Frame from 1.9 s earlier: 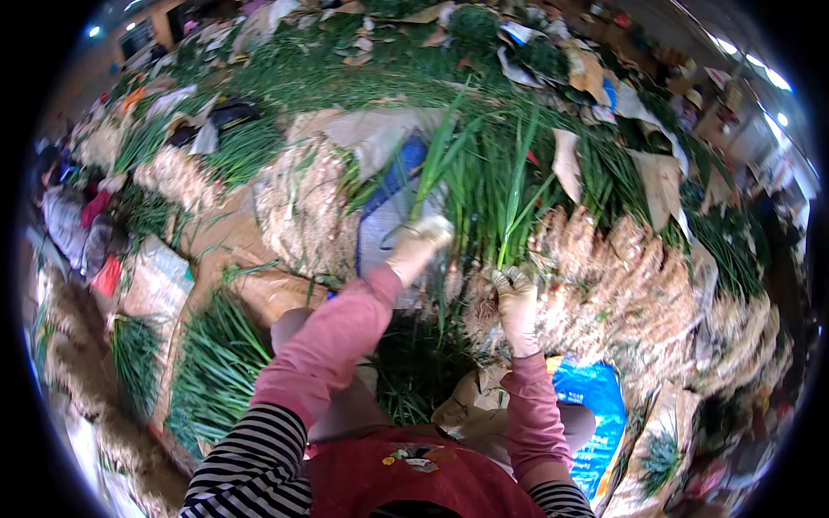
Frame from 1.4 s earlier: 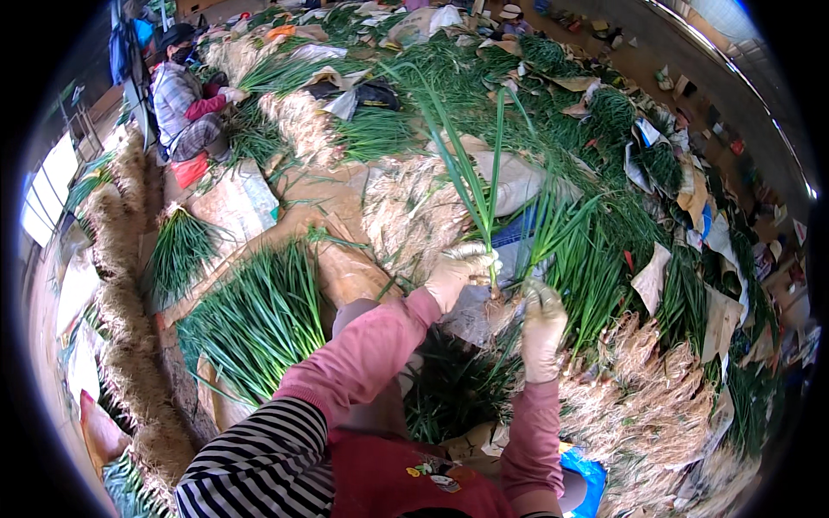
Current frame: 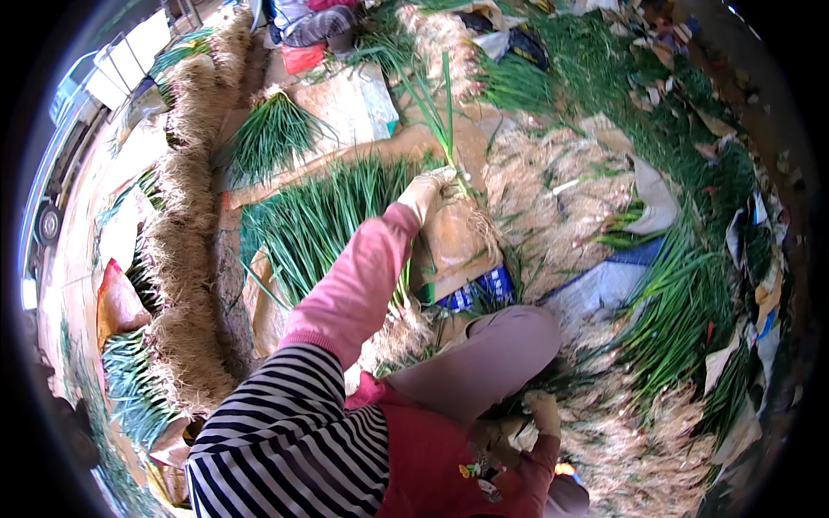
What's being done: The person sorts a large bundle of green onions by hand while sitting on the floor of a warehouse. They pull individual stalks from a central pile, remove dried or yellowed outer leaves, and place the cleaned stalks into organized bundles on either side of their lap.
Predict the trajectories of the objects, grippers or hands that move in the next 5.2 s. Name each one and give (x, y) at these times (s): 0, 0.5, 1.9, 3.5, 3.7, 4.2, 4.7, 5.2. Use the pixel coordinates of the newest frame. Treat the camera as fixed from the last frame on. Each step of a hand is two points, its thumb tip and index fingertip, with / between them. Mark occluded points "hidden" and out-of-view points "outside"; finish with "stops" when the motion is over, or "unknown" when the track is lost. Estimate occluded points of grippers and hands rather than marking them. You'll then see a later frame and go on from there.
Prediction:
single green onion stalk: (449, 149) (452, 204) stops
bunch of green onions: hidden hidden hidden (608, 350) (596, 323) (570, 336) (593, 320) (597, 347)
left hand: (448, 175)/(457, 174) (417, 306)/(417, 308) (486, 282)/(488, 274) (574, 372)/(589, 358) (569, 345)/(578, 332) (547, 374)/(543, 372) (575, 349)/(580, 342) (578, 386)/(572, 390)
right hand: (529, 396)/(525, 397) (529, 400)/(525, 401) (520, 401)/(520, 398) (508, 425)/(509, 425) (513, 383)/(512, 381) (568, 364)/(563, 363) (571, 403)/(578, 398) (588, 381)/(582, 381)

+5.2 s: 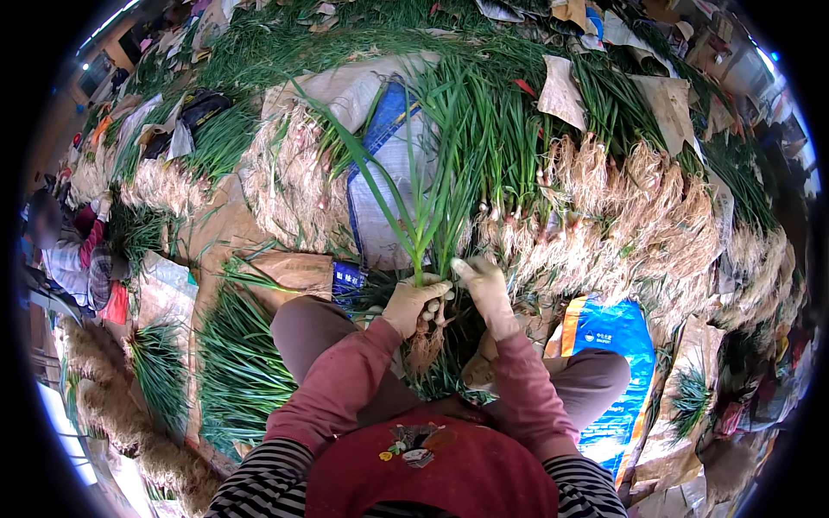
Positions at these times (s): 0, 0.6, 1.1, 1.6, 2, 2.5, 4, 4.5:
bunch of green onions: (422, 240) (391, 218) (398, 220) (404, 219) (414, 233) (412, 228) (385, 222) (406, 229)
left hand: (446, 283)/(449, 290) (416, 254)/(417, 258) (429, 267)/(431, 255) (432, 264)/(437, 263) (438, 281)/(441, 287) (425, 276)/(435, 282) (419, 263)/(423, 254) (431, 284)/(435, 282)
right hand: (453, 267)/(453, 271) (487, 208)/(504, 198) (506, 233)/(500, 231) (487, 195)/(499, 197) (443, 262)/(447, 263) (472, 303)/(474, 306) (477, 245)/(485, 246) (452, 250)/(445, 257)

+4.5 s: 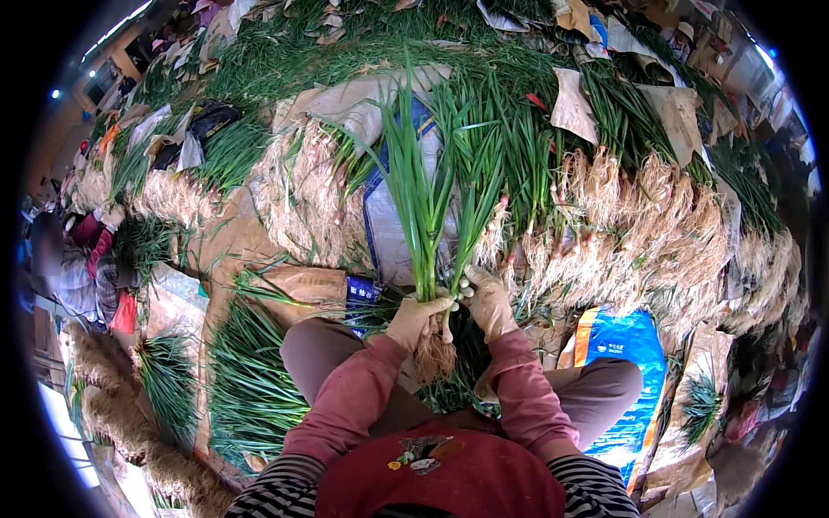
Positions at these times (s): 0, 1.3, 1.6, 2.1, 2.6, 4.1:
bunch of green onions: (424, 246) (367, 234) (381, 237) (406, 251) (405, 255) (407, 259)
left hand: (449, 301)/(453, 298) (414, 271)/(417, 261) (423, 278)/(426, 269) (441, 303)/(446, 298) (438, 300)/(445, 299) (432, 310)/(432, 303)
right hand: (469, 266)/(462, 273) (473, 252)/(482, 252) (464, 259)/(470, 255) (463, 272)/(461, 279) (447, 275)/(447, 275) (478, 279)/(472, 284)

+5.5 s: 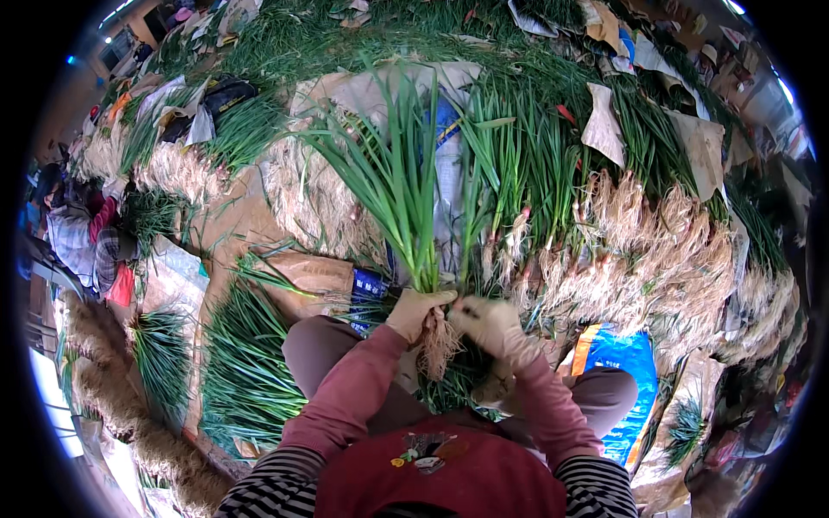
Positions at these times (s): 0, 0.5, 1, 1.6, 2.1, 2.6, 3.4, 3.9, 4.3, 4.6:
bunch of green onions: (414, 240) (432, 248) (424, 254) (398, 234) (421, 247) (413, 250) (429, 249) (436, 250) stops
left hand: (451, 292)/(451, 291) (459, 310)/(460, 303) (452, 312)/(449, 308) (435, 296)/(437, 284) (453, 300)/(450, 301) (445, 303)/(443, 301) (455, 305)/(461, 302) (457, 306)/(461, 292) (454, 309)/(462, 298) (451, 320)/(460, 303)
right hand: (455, 310)/(463, 309) (469, 311)/(471, 313) (453, 271)/(453, 273) (495, 238)/(503, 239) (463, 260)/(463, 269) (454, 276)/(450, 282) (466, 329)/(472, 320) (469, 296)/(471, 304) (472, 270)/(453, 272) (489, 265)/(484, 275)

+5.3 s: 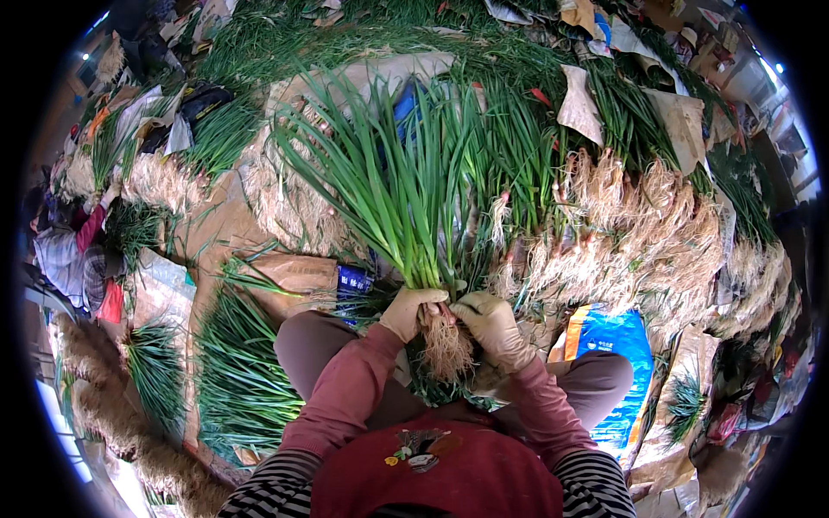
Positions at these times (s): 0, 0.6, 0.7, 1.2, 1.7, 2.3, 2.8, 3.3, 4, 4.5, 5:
bunch of green onions: (413, 240) (417, 240) (408, 238) (406, 232) (401, 241) (391, 228) (406, 241) (411, 244) (402, 249) (404, 250) (414, 253)
left hand: (439, 295)/(446, 293) (440, 298)/(449, 296) (434, 296)/(442, 298) (428, 304)/(440, 316) (426, 304)/(440, 305) (417, 291)/(427, 274) (429, 294)/(440, 296) (431, 301)/(448, 293) (425, 309)/(430, 286) (423, 306)/(442, 291) (433, 306)/(441, 307)
right hand: (454, 307)/(461, 304) (452, 266)/(450, 274) (451, 261)/(447, 271) (443, 282)/(429, 273) (449, 278)/(456, 276) (503, 191)/(509, 202) (465, 281)/(459, 295) (456, 301)/(464, 295) (454, 320)/(466, 318) (451, 325)/(447, 329) (447, 294)/(444, 305)

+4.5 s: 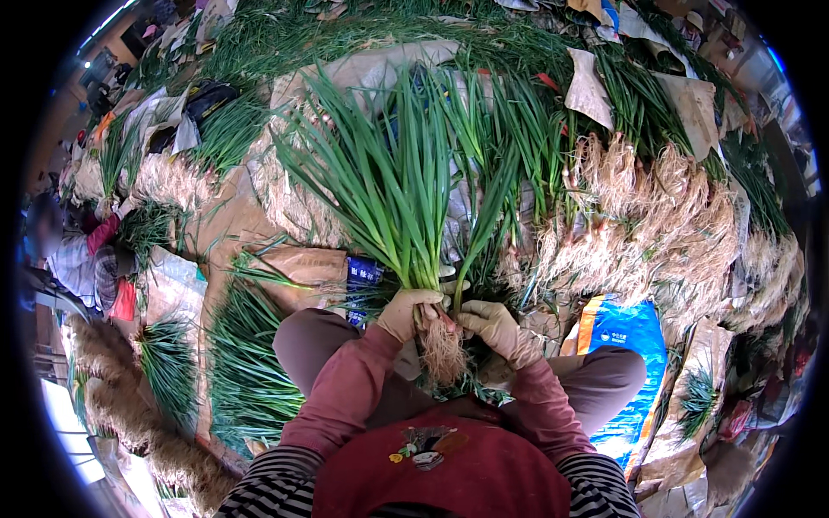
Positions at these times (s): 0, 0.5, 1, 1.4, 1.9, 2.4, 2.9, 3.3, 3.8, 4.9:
bunch of green onions: (411, 240) (421, 243) (419, 246) (400, 231) (393, 241) (405, 238) (412, 240) (412, 240) (402, 237) (396, 248)
left hand: (431, 297)/(450, 281) (441, 297)/(449, 298) (434, 311)/(451, 288) (425, 293)/(433, 272) (421, 300)/(428, 275) (435, 293)/(446, 271) (434, 295)/(441, 282) (431, 297)/(439, 273) (422, 297)/(436, 269) (411, 308)/(432, 285)
right hand: (459, 316)/(455, 320) (456, 284)/(453, 295) (455, 306)/(461, 306) (493, 215)/(512, 181) (479, 296)/(480, 290) (457, 299)/(460, 299) (456, 257)/(452, 263) (447, 261)/(449, 264) (500, 250)/(501, 252) (460, 243)/(453, 243)

